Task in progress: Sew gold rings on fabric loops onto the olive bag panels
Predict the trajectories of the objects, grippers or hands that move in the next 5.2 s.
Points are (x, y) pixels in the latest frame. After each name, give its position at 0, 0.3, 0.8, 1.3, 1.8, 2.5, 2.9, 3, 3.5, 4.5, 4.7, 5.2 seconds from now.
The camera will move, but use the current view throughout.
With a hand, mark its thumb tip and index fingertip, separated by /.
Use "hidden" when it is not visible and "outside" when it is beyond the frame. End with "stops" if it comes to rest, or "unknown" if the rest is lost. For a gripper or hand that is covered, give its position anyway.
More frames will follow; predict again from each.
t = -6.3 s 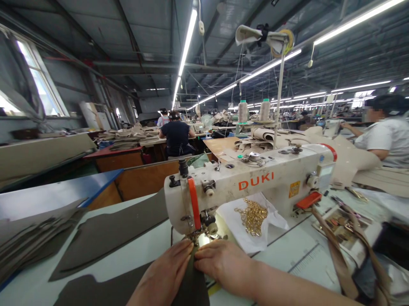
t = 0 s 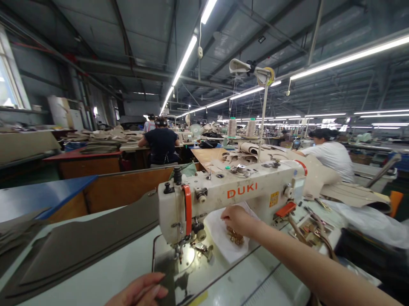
olive bag panel: (150, 297) (150, 297) (150, 297) (150, 297) (150, 297) (150, 297) (150, 297) (150, 297) (150, 297) (150, 297) (150, 297) outside
gold ring: (227, 226) (208, 254) (175, 285) (173, 287) (164, 298) (160, 301) outside outside (160, 302) (160, 296) (161, 295) (170, 299)
olive fabric loop: hidden (172, 283) (167, 291) (167, 293) (162, 298) outside (163, 304) (163, 305) (163, 301) (163, 295) (165, 294) (178, 292)
right hand: (222, 221)/(221, 223) (212, 256)/(206, 259) (173, 288)/(175, 284) (174, 288)/(175, 284) (162, 300)/(167, 295) (157, 303)/(165, 300) outside outside (170, 301)/(169, 305) (161, 299)/(165, 300) (166, 296)/(165, 304) (190, 300)/(183, 305)

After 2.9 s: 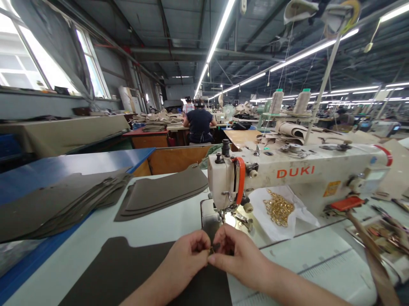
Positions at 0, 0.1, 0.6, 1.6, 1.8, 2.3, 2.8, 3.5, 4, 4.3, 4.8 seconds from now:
olive bag panel: (150, 275) (150, 275) (150, 275) (150, 275) (150, 275) (158, 279) (160, 295) (169, 297) (167, 301) (168, 297) (173, 285)
gold ring: (212, 250) (212, 251) (212, 246) (212, 242) (212, 241) (219, 246) (210, 241) hidden hidden hidden hidden
olive fabric loop: (214, 248) (214, 249) (214, 246) (214, 242) (215, 241) (225, 243) (215, 239) (218, 241) stops
left hand: (209, 258)/(207, 255) (209, 256)/(208, 254) (212, 250)/(208, 247) (212, 246)/(207, 246) (211, 245)/(207, 247) (208, 246)/(213, 234) (205, 253)/(210, 241) (212, 243)/(218, 246) stops
right hand: (209, 263)/(215, 250) (214, 258)/(216, 253) (219, 248)/(219, 251) (213, 244)/(216, 246) (216, 243)/(216, 249) (234, 253)/(230, 254) (221, 242)/(219, 245) (220, 242)/(221, 243) (221, 239)/(220, 244) (229, 246)/(223, 251) (228, 246)/(225, 252)

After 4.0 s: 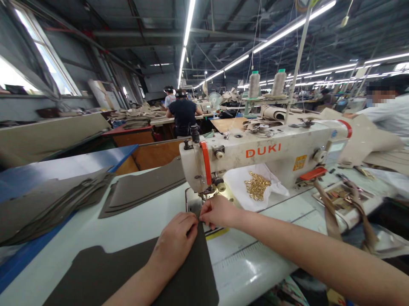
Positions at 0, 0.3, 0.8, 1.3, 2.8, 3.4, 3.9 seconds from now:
olive bag panel: (137, 272) (137, 269) (141, 262) (139, 264) (144, 252) (136, 260) (153, 237)
olive fabric loop: (199, 221) (200, 220) (201, 221) (204, 224) (200, 226) (197, 224) (204, 211)
left hand: (194, 224)/(199, 228) (193, 224)/(199, 228) (194, 223)/(199, 228) (194, 223)/(200, 229) (195, 221)/(201, 227) (191, 225)/(199, 227) (199, 212)/(205, 214)
right hand: (203, 220)/(201, 224) (209, 225)/(204, 230) (208, 224)/(206, 230) (212, 236)/(210, 235) (201, 248)/(205, 247) (202, 240)/(202, 239) (208, 228)/(210, 227)

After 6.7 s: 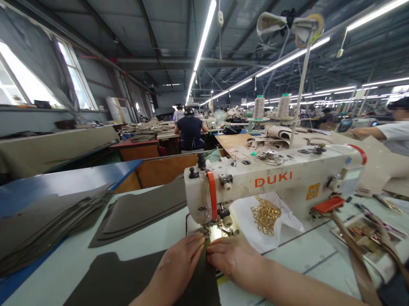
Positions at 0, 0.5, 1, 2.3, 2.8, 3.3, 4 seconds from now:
olive bag panel: (144, 280) outside (149, 165) (136, 213) stops
olive bag panel: (45, 221) (45, 221) (45, 221) outside outside outside (185, 270)
gold ring: hidden (195, 261) (154, 137) (180, 182) stops
left hand: (199, 245)/(207, 242) outside/(187, 301) (129, 193)/(145, 178) outside unknown
right hand: (211, 267)/(210, 269) (205, 296)/(201, 298) (207, 286)/(195, 290) (207, 285)/(198, 296) outside outside outside

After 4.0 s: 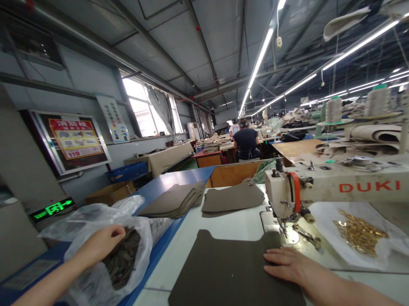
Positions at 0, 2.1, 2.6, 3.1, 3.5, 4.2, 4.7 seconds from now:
olive fabric loop: (127, 230) hidden hidden (288, 239) (282, 239) stops
gold ring: hidden hidden (335, 217) (329, 226) (286, 237) stops
right hand: (291, 290)/(264, 274) (325, 204)/(327, 204) (329, 217)/(331, 219) (330, 230)/(322, 230) (288, 239)/(284, 240) (291, 242)/(291, 246) (290, 244)/(286, 244)

